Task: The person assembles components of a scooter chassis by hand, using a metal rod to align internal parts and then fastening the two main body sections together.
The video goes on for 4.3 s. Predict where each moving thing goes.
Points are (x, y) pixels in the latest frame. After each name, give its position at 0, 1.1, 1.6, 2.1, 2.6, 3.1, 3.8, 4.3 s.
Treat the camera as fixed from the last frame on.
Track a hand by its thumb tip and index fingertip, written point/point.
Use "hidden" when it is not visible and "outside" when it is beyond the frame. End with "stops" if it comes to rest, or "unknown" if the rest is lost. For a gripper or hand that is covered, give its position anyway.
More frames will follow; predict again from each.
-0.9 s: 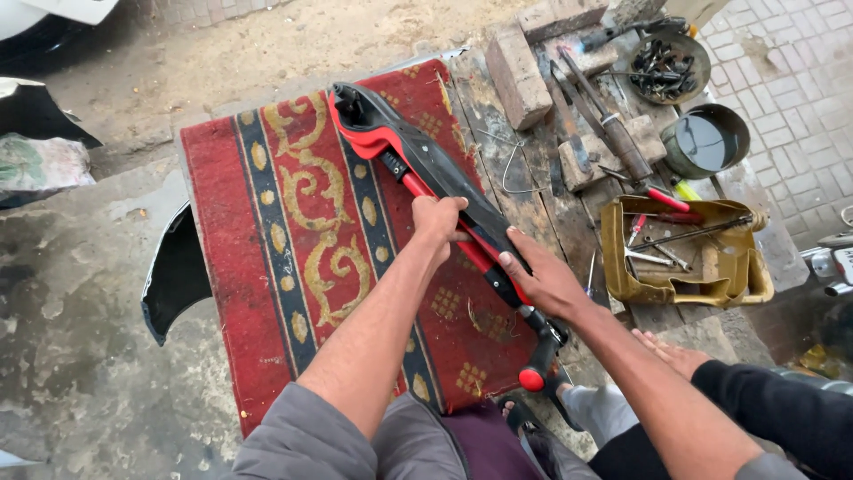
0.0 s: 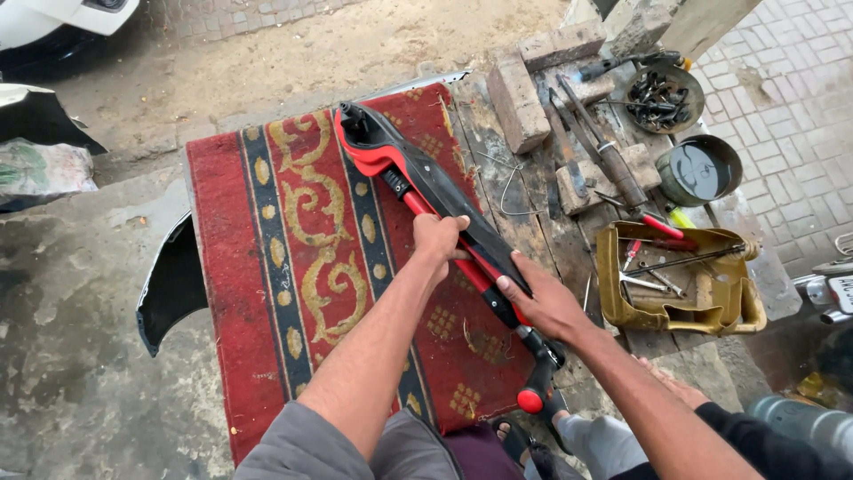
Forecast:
red and black folded scooter: (460, 233) (460, 232) (455, 235) (448, 241) stops
left hand: (471, 216)/(453, 221) (472, 213)/(457, 218) (462, 222)/(452, 225) (454, 229)/(442, 228) (451, 231)/(436, 228) (454, 229)/(437, 228) (455, 229)/(446, 229) (457, 228)/(448, 229)
right hand: (498, 281)/(512, 254) (508, 275)/(510, 252) (485, 293)/(507, 255) (481, 301)/(502, 260) (477, 305)/(500, 265) (481, 301)/(502, 265) stops

